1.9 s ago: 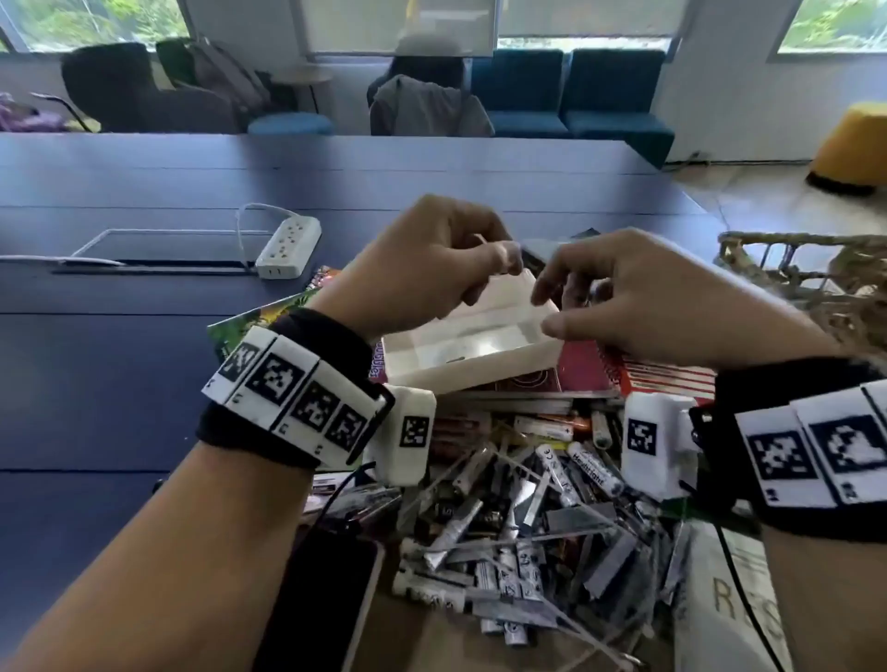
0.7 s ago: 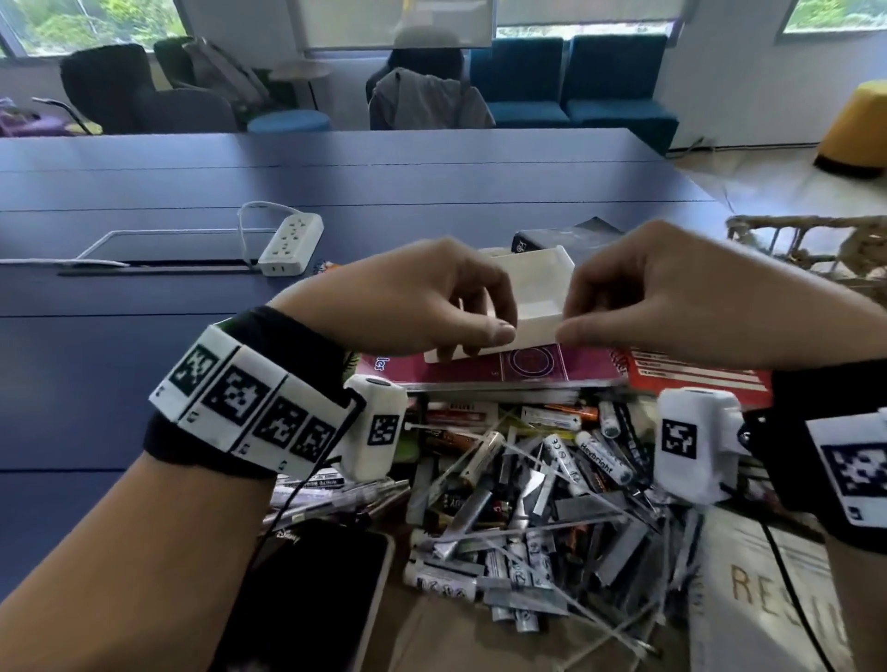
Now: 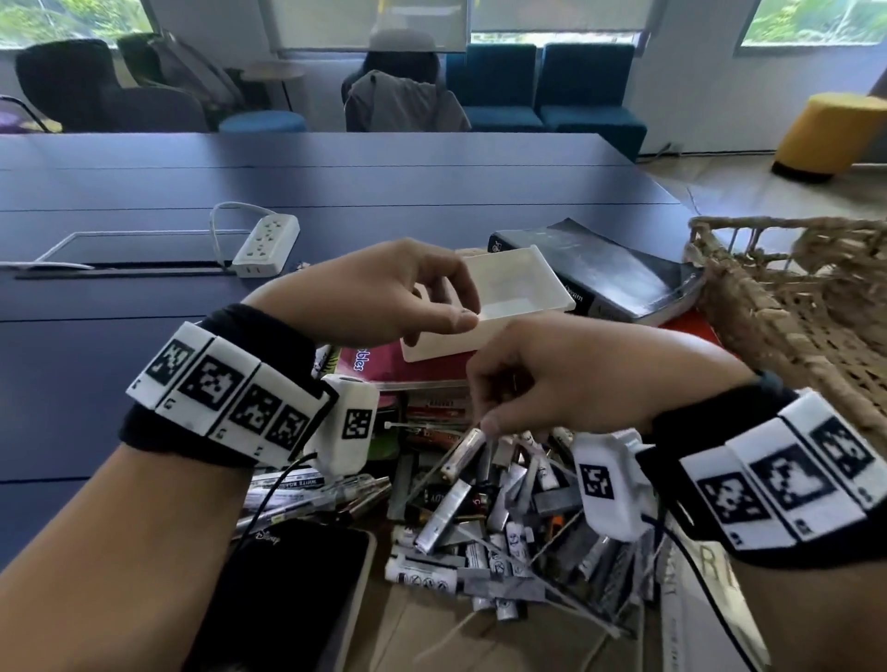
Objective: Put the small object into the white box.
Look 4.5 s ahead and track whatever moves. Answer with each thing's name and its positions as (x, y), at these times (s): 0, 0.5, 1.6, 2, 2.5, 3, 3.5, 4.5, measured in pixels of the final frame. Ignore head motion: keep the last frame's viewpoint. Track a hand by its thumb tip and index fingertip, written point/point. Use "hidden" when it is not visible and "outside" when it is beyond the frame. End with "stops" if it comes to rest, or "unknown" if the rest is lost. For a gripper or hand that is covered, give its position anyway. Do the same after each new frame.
white plastic box: (492, 302) (478, 300) (483, 308) (488, 330) (475, 309) (462, 290) (461, 302) (465, 304)
white zip tie: hidden (465, 270) (505, 266) (508, 277) (509, 259) (513, 261) (497, 273) (500, 235)
strip of staples: (446, 324) (446, 324) (446, 324) (446, 324) (446, 324) (446, 324) (437, 306) (424, 276)
left hand: (476, 317)/(475, 316) (453, 292)/(478, 295) (415, 295)/(447, 278) (432, 308)/(444, 299) (406, 289)/(434, 296) (462, 299)/(453, 305) (473, 310)/(469, 338) (422, 293)/(435, 294)
right hand: (480, 423)/(493, 426) (524, 179)/(522, 178) (543, 258)/(540, 255) (532, 265)/(537, 263) (563, 231)/(562, 242) (543, 237)/(546, 245) (528, 252)/(537, 259) (582, 202)/(580, 215)

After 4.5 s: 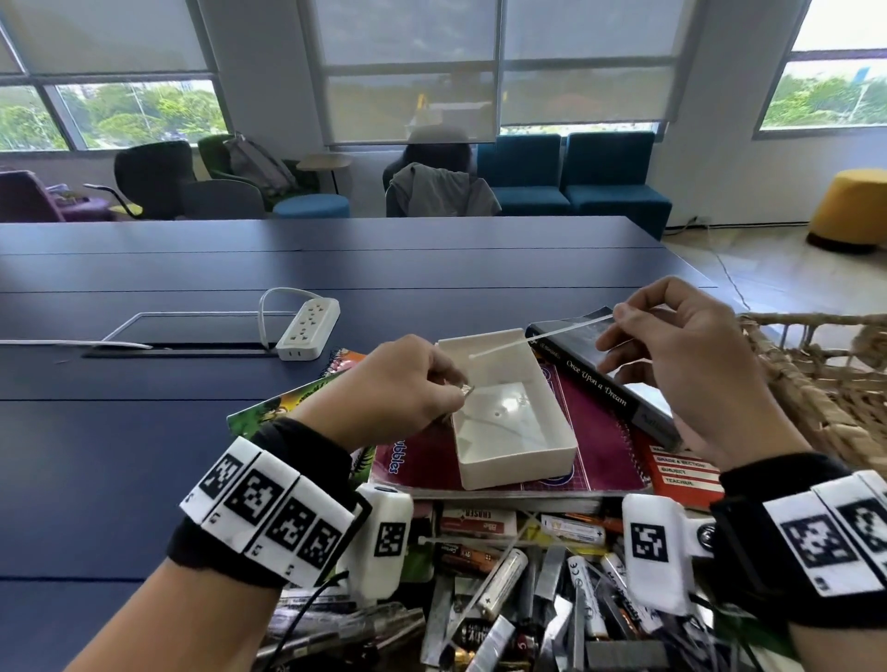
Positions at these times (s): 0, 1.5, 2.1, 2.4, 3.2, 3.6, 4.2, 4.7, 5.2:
white plastic box: (506, 409) (523, 413) (528, 414) (530, 421) (523, 429) (517, 427) (524, 430) (529, 431) (536, 429)
white zip tie: (541, 337) (576, 361) hidden hidden hidden hidden hidden hidden hidden
strip of staples: (467, 391) (465, 357) (483, 380) (483, 388) (480, 398) (487, 422) hidden hidden hidden
left hand: (461, 392)/(474, 393) (466, 347)/(457, 368) (473, 371)/(464, 394) (472, 379)/(465, 401) (491, 386)/(477, 401) (484, 392)/(491, 350) (497, 469)/(490, 370) (494, 479)/(487, 376) (520, 475)/(511, 357)
right hand: (624, 307)/(624, 321) (585, 347)/(593, 363) (576, 380)/(582, 379) (586, 374)/(596, 382) (500, 407)/(490, 386) (505, 430)/(512, 426) (509, 433)/(494, 441) (515, 440)/(500, 441) (527, 404)/(509, 400)

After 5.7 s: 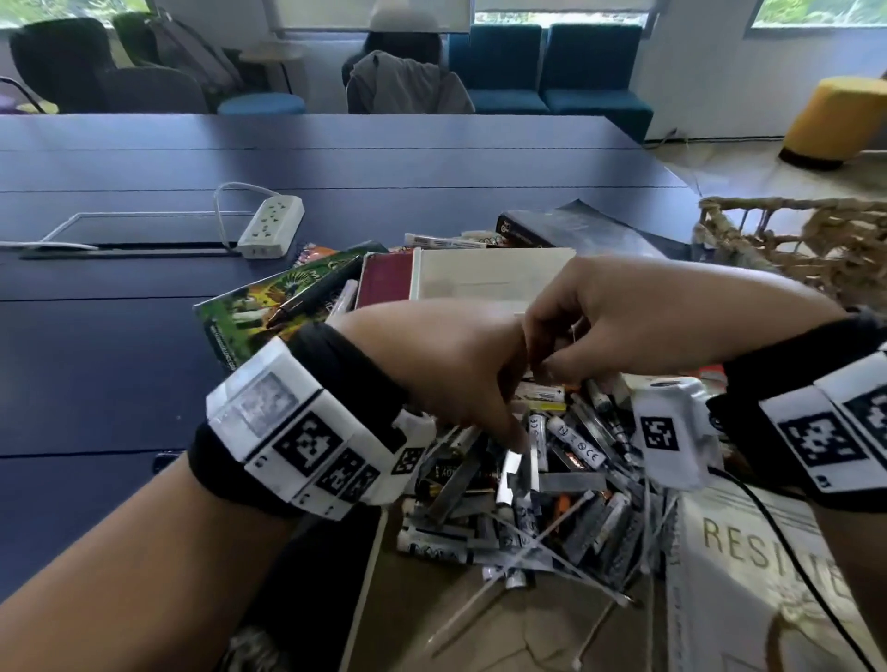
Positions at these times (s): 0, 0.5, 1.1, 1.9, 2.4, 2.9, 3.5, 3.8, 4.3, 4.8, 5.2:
strip of staples: hidden (517, 412) (507, 296) (470, 291) (484, 284) (484, 286) (448, 228) (444, 230) (436, 240) (434, 284) (433, 285)
strip of staples: hidden hidden hidden (535, 290) (533, 199) (537, 181) (496, 164) (497, 238) (466, 259) (472, 263) (467, 268)
left hand: (535, 440)/(496, 412) (516, 408)/(489, 402) (494, 298)/(479, 305) (448, 292)/(443, 305) (459, 291)/(450, 300) (460, 292)/(449, 302) (424, 239)/(420, 250) (420, 240)/(420, 244) (418, 244)/(421, 249) (415, 263)/(433, 281) (413, 270)/(439, 278)
right hand: (541, 371)/(545, 377) (576, 424)/(589, 404) (563, 418)/(575, 414) (541, 276)/(543, 277) (543, 186)/(548, 180) (548, 163)/(553, 164) (512, 150)/(517, 148) (501, 220)/(488, 211) (479, 249)/(483, 239) (488, 249)/(492, 245) (482, 256)/(488, 250)

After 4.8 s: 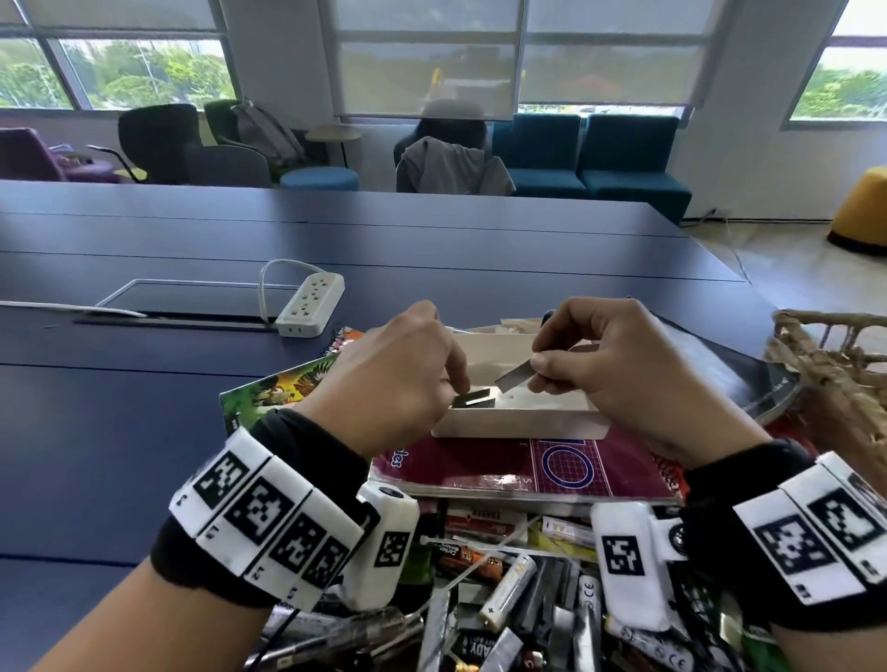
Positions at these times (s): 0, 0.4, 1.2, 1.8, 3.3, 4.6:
strip of staples: (517, 376) (511, 380) (486, 400) (487, 399) hidden hidden
left hand: (454, 371)/(473, 393) (452, 378)/(479, 390) (460, 373)/(473, 363) (455, 375)/(476, 398) (580, 500)/(572, 488) (594, 653)/(595, 616)
right hand: (536, 361)/(541, 358) (529, 369)/(536, 363) (525, 387)/(492, 400) (532, 388)/(492, 393) (575, 484)/(599, 490) (699, 497)/(710, 483)

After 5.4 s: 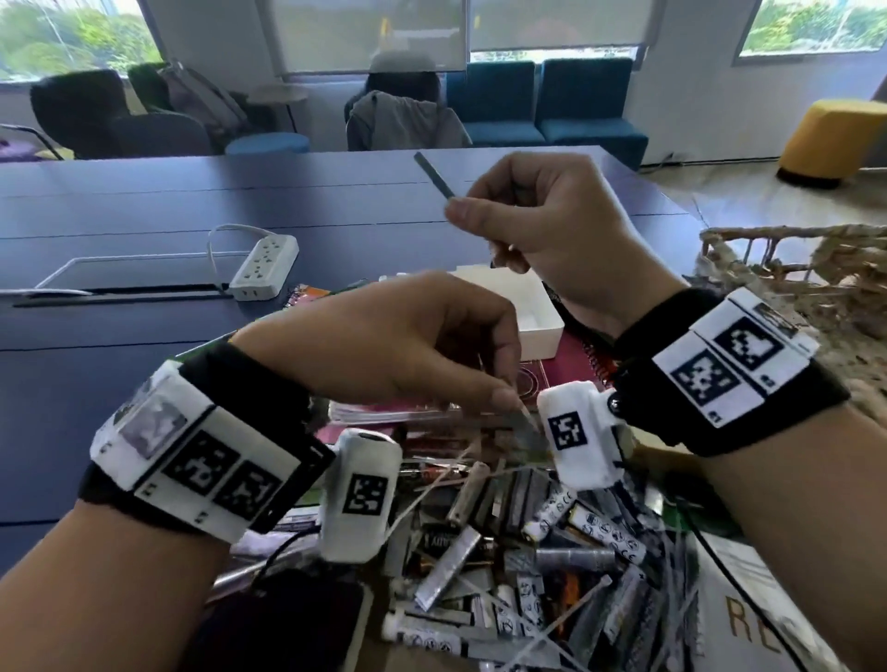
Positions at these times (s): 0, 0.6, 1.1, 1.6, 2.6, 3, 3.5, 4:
strip of staples: (435, 176) (476, 256) (441, 315) (432, 331) stops
strip of staples: (528, 421) (453, 281) (418, 234) (433, 264) (469, 255) (475, 280) (466, 319) (467, 312)
left hand: (510, 400)/(501, 384) (437, 255)/(438, 257) (394, 215)/(394, 223) (414, 244)/(410, 252) (449, 256)/(446, 267) (440, 282)/(446, 291) (417, 309)/(454, 310) (415, 302)/(454, 301)
right hand: (451, 210)/(471, 221) (486, 276)/(507, 274) (454, 321)/(472, 316) (451, 322)/(446, 308) (485, 254)/(491, 280) (498, 265)/(508, 293) (486, 305)/(503, 323) (483, 294)/(498, 317)

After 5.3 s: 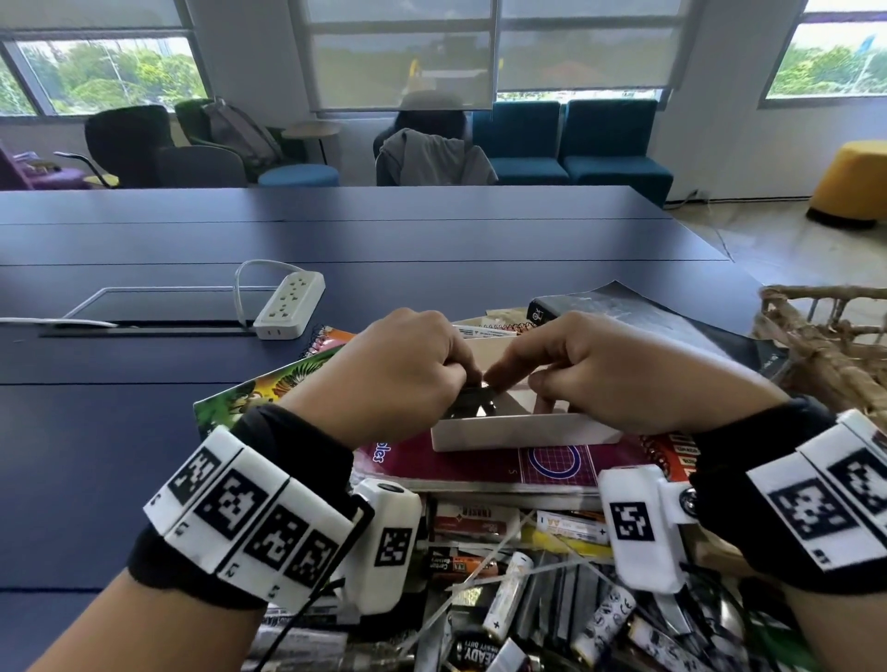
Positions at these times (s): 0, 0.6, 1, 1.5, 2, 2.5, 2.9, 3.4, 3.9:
strip of staples: hidden hidden hidden hidden hidden hidden hidden (625, 494) (584, 315)
left hand: (456, 367)/(492, 387) (458, 374)/(492, 390) (469, 383)/(492, 405) (551, 410)/(568, 406) (594, 603)/(607, 581) (578, 639)/(577, 569) (568, 641)/(553, 578) (573, 631)/(567, 577) (590, 574)/(604, 538)
right hand: (532, 376)/(479, 385) (528, 384)/(477, 389) (526, 386)/(494, 391) (593, 352)/(573, 374) (649, 587)/(650, 567) (630, 569)/(666, 541) (630, 588)/(656, 555) (609, 498)/(626, 479) (588, 279)/(597, 284)

